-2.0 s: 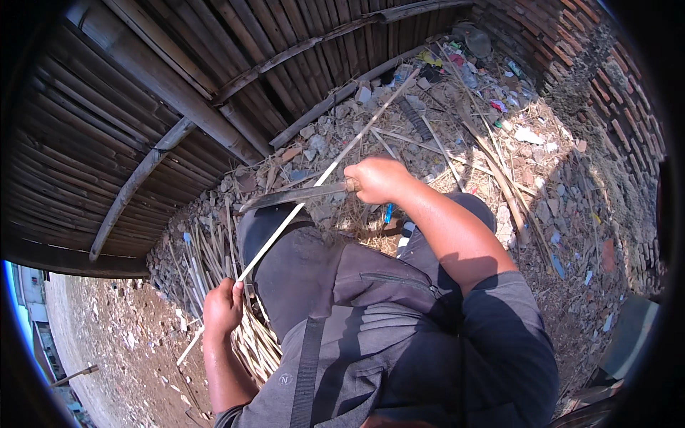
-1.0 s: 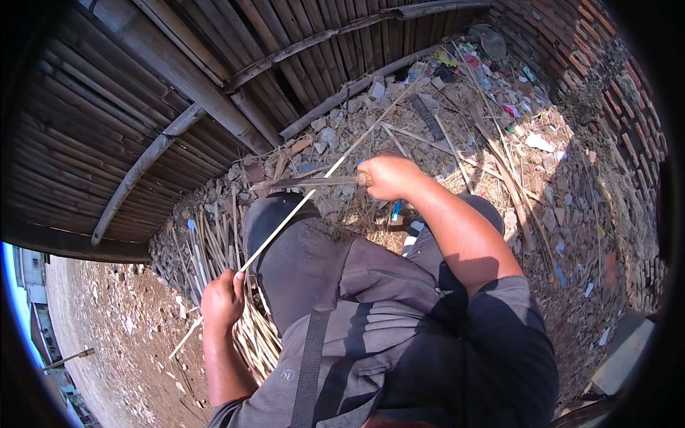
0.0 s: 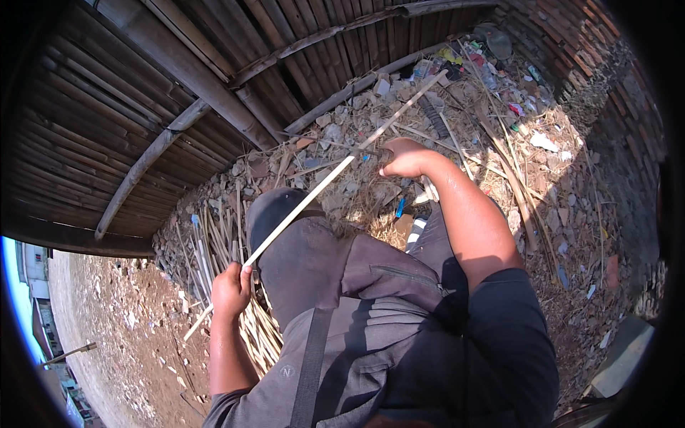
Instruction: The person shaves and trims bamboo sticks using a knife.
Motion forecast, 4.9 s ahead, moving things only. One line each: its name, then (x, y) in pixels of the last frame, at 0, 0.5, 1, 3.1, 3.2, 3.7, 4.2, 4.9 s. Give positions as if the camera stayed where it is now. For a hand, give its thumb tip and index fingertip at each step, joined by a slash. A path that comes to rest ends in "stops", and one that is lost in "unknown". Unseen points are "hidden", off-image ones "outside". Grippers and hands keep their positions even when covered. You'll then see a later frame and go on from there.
long machete knife: (353, 149) (368, 119) (374, 110) (365, 121) (366, 122) (335, 141) (332, 132) (317, 148)
right hand: (383, 173)/(384, 160) (392, 156)/(396, 146) (401, 153)/(401, 142) (384, 159)/(390, 150) (387, 157)/(393, 150) (377, 170)/(379, 158) (380, 161)/(372, 150) (371, 171)/(367, 164)

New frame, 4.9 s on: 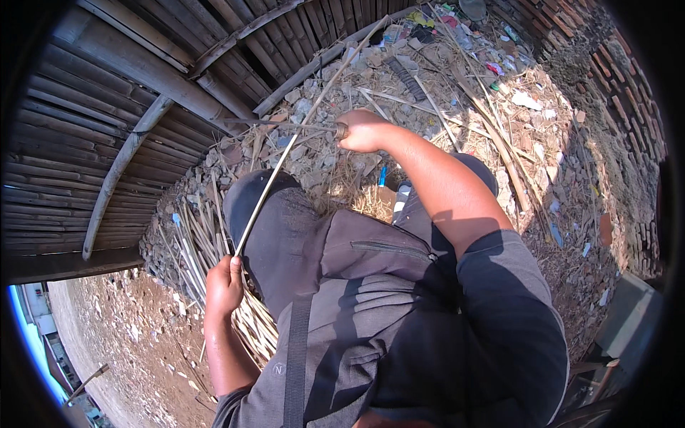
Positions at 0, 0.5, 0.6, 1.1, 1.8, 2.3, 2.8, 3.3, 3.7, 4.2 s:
long machete knife: (287, 125) (313, 103) (337, 88) (337, 98) (330, 86) (339, 86) (335, 97) (294, 138) (309, 117) (281, 143)
long thin bamboo strip: (272, 179) (262, 201) (262, 205) (259, 210) (261, 198) (261, 202) (259, 204) (264, 191) (274, 184) (274, 173)
left hand: (237, 256)/(235, 273) (237, 238)/(231, 250) (242, 235)/(235, 246) (245, 235)/(241, 246) (243, 232)/(241, 242) (246, 230)/(243, 240) (241, 227)/(239, 236) (241, 235)/(239, 246) (241, 234)/(233, 249) (226, 251)/(225, 271)
right hand: (346, 142)/(342, 135) (356, 138)/(359, 128) (369, 127)/(375, 118) (368, 128)/(371, 115) (365, 122)/(367, 113) (373, 123)/(375, 114) (369, 124)/(371, 114) (351, 147)/(350, 128) (361, 134)/(356, 120) (347, 155)/(340, 143)

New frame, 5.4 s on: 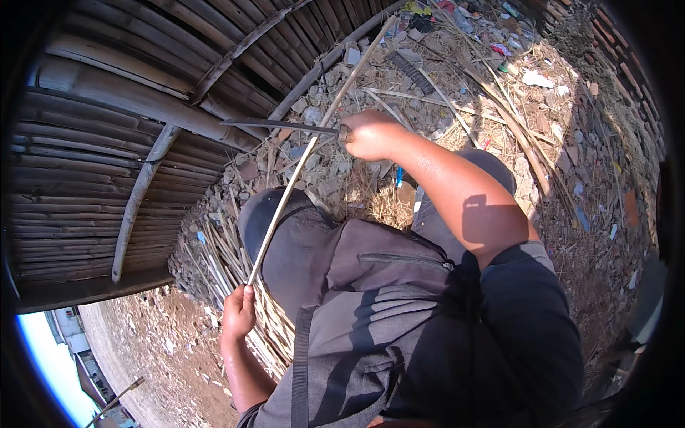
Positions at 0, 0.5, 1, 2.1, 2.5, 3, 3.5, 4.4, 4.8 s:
long machete knife: (291, 126) (283, 165) (364, 40) (284, 161) (287, 148) (330, 76) (319, 78) (292, 137) (314, 100)
long thin bamboo strip: (287, 193) (285, 191) (294, 177) (285, 197) (286, 206) (290, 199) (285, 202) (278, 203) (280, 199)
left hand: (251, 284)/(251, 303) (249, 290)/(254, 308) (246, 303)/(251, 319) (264, 286)/(263, 300) (260, 283)/(264, 299) (261, 276)/(266, 294) (262, 278)/(263, 295) (257, 277)/(255, 292) (258, 273)/(251, 289)
right hand: (357, 144)/(351, 136) (356, 154)/(347, 148) (352, 82)/(355, 84) (351, 158)/(342, 150) (349, 161)/(348, 150) (372, 113)/(371, 103) (357, 121)/(364, 111) (353, 147)/(349, 138) (369, 128)/(366, 122)

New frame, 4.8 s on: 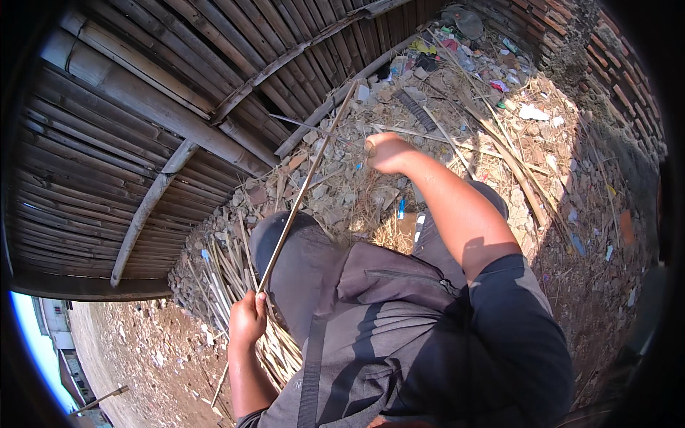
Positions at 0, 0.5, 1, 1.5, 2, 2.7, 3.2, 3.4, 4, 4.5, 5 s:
long machete knife: (324, 133) (303, 171) (301, 187) (304, 179) (322, 150) (301, 186) (309, 149) (312, 145) (337, 133) (328, 131) (311, 148)
long thin bamboo strip: (288, 224) (284, 233) (286, 231) (285, 237) (289, 239) (285, 236) (284, 231) (283, 230) (292, 234) (296, 229) (289, 234)
right hand: (374, 161)/(371, 155) (359, 182)/(354, 174) (362, 189)/(355, 184) (363, 184)/(357, 180) (370, 171)/(365, 161) (359, 190)/(354, 184) (364, 170)/(357, 163) (371, 166)/(361, 156) (381, 158)/(378, 157) (377, 165)/(373, 161) (364, 172)/(356, 164)

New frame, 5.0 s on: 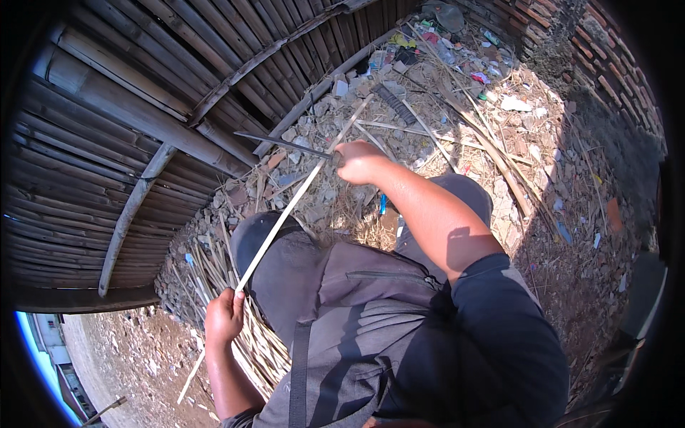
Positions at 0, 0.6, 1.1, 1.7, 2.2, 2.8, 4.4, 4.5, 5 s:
long machete knife: (292, 146) (287, 146) (276, 191) (313, 122) (313, 123) (273, 201) (299, 116) (285, 146) (262, 185)
long thin bamboo strip: (272, 233) (266, 223) (267, 235) (269, 231) (269, 237) (264, 238) (265, 220) (262, 219) (251, 197)
left hand: (242, 291)/(233, 306) (245, 298)/(241, 306) (247, 293)/(245, 303) (250, 287)/(246, 294) (246, 292)/(243, 304) (244, 299)/(250, 315) (240, 292)/(244, 309) (239, 293)/(242, 311) (230, 287)/(230, 294)
right hand: (346, 168)/(338, 160) (347, 164)/(342, 154) (339, 187)/(332, 179) (356, 154)/(353, 150) (352, 159)/(352, 156) (333, 194)/(329, 186) (347, 157)/(341, 148) (340, 169)/(335, 165) (316, 185)/(308, 180)

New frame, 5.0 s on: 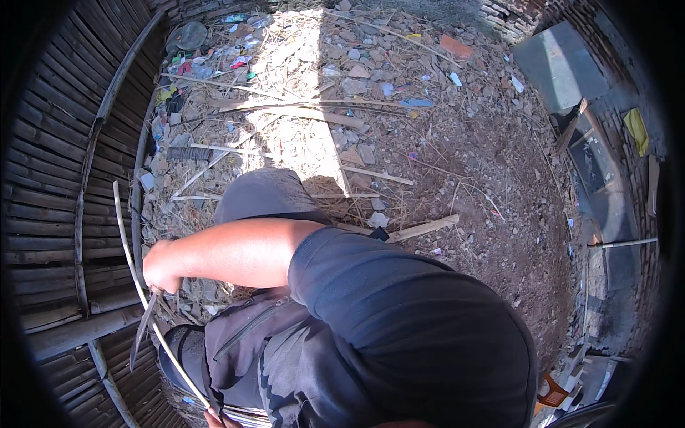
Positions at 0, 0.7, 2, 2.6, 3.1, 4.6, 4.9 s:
long machete knife: (144, 321) (135, 273) (137, 283) (127, 252) (141, 290) (137, 267) (155, 309)
long thin bamboo strip: (156, 330) (162, 312) (170, 335) (178, 337) stops
left hand: (208, 399)/(217, 403) (203, 380)/(207, 383) (206, 391)/(217, 401) (210, 392)/(223, 406) (209, 392)/(222, 405) (207, 391)/(219, 402) (207, 389)/(216, 399)
right hand: (170, 287)/(165, 286) (177, 258)/(175, 256) (178, 259)/(175, 259) (172, 242)/(169, 240) (177, 262)/(175, 262) (174, 259)/(168, 250) (189, 278)/(182, 271)

